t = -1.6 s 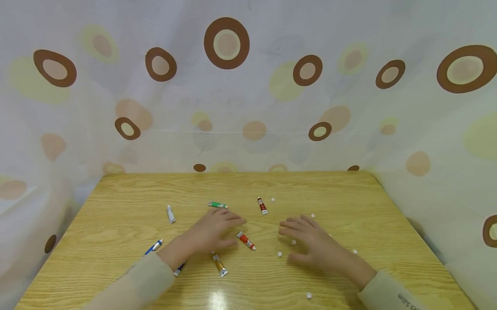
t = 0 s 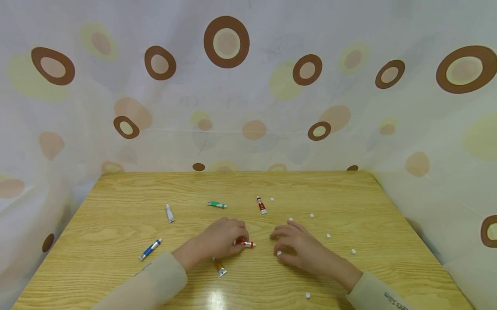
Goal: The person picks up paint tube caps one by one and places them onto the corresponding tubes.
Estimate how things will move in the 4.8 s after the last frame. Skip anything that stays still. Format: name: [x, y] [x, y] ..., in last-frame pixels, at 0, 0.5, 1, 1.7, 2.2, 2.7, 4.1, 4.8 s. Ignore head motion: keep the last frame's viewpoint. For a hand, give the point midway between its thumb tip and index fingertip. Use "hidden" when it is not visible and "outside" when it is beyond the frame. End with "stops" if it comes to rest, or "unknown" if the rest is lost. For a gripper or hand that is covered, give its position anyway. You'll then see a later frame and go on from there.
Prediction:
orange-red paint tube: [245, 244] [246, 232] [251, 230] [253, 230] [256, 231] [260, 233] stops
small white tube cap: [279, 253] [281, 243] [284, 236] [281, 233] [280, 233] [277, 233] [274, 236] [274, 236]
left hand: [252, 241] [253, 231] [257, 228] [260, 229] [262, 229] [266, 231] stops
right hand: [281, 253] [283, 241] [285, 236] [284, 232] [283, 231] [282, 231] [278, 235] [277, 236]

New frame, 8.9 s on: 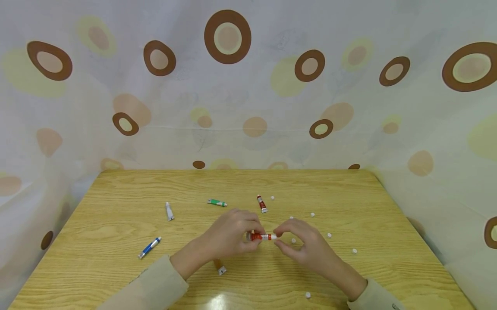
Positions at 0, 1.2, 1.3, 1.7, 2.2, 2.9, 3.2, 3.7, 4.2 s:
orange-red paint tube: [261, 237] [261, 237] [261, 237] [260, 234] [258, 230] [255, 227] [251, 226] stops
small white tube cap: [274, 237] [273, 238] [273, 238] [273, 234] [269, 231] [266, 228] [260, 227] [258, 225] [257, 223]
left hand: [267, 235] [267, 235] [267, 235] [266, 232] [263, 228] [260, 226] [257, 225] [256, 224] [255, 222]
right hand: [279, 236] [277, 235] [277, 235] [277, 234] [281, 226] [292, 227] [296, 230] [298, 233] [297, 236]

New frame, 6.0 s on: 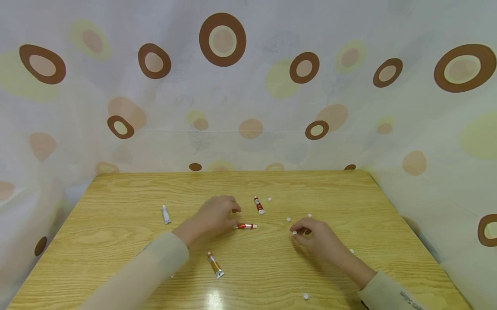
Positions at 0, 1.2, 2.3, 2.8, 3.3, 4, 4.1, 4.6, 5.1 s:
green paint tube: hidden [216, 207] [220, 207] [227, 210] [239, 218] [251, 226] [252, 227] [256, 230] [257, 232]
small white tube cap: [294, 232] [296, 229] [293, 229] [292, 229] [288, 229] [277, 230] [276, 230] [271, 231] [271, 232]
left hand: [246, 215] [226, 207] [231, 207] [239, 211] [251, 218] [262, 225] [263, 226] [266, 228] [267, 231]
right hand: [297, 231] [297, 227] [296, 227] [295, 227] [293, 228] [282, 228] [280, 228] [276, 229] [276, 231]

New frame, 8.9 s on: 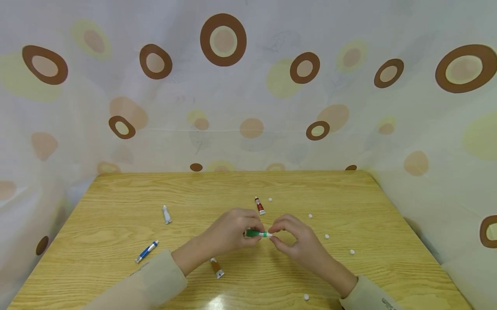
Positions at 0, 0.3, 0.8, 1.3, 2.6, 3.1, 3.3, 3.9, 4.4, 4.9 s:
small white tube cap: [270, 235] [269, 235] [268, 234] [269, 234] [268, 231] [265, 230] [263, 230] [259, 229] stops
right hand: [275, 233] [275, 234] [275, 233] [275, 233] [273, 231] [281, 224] [286, 222] [302, 219] [318, 220] [326, 231]

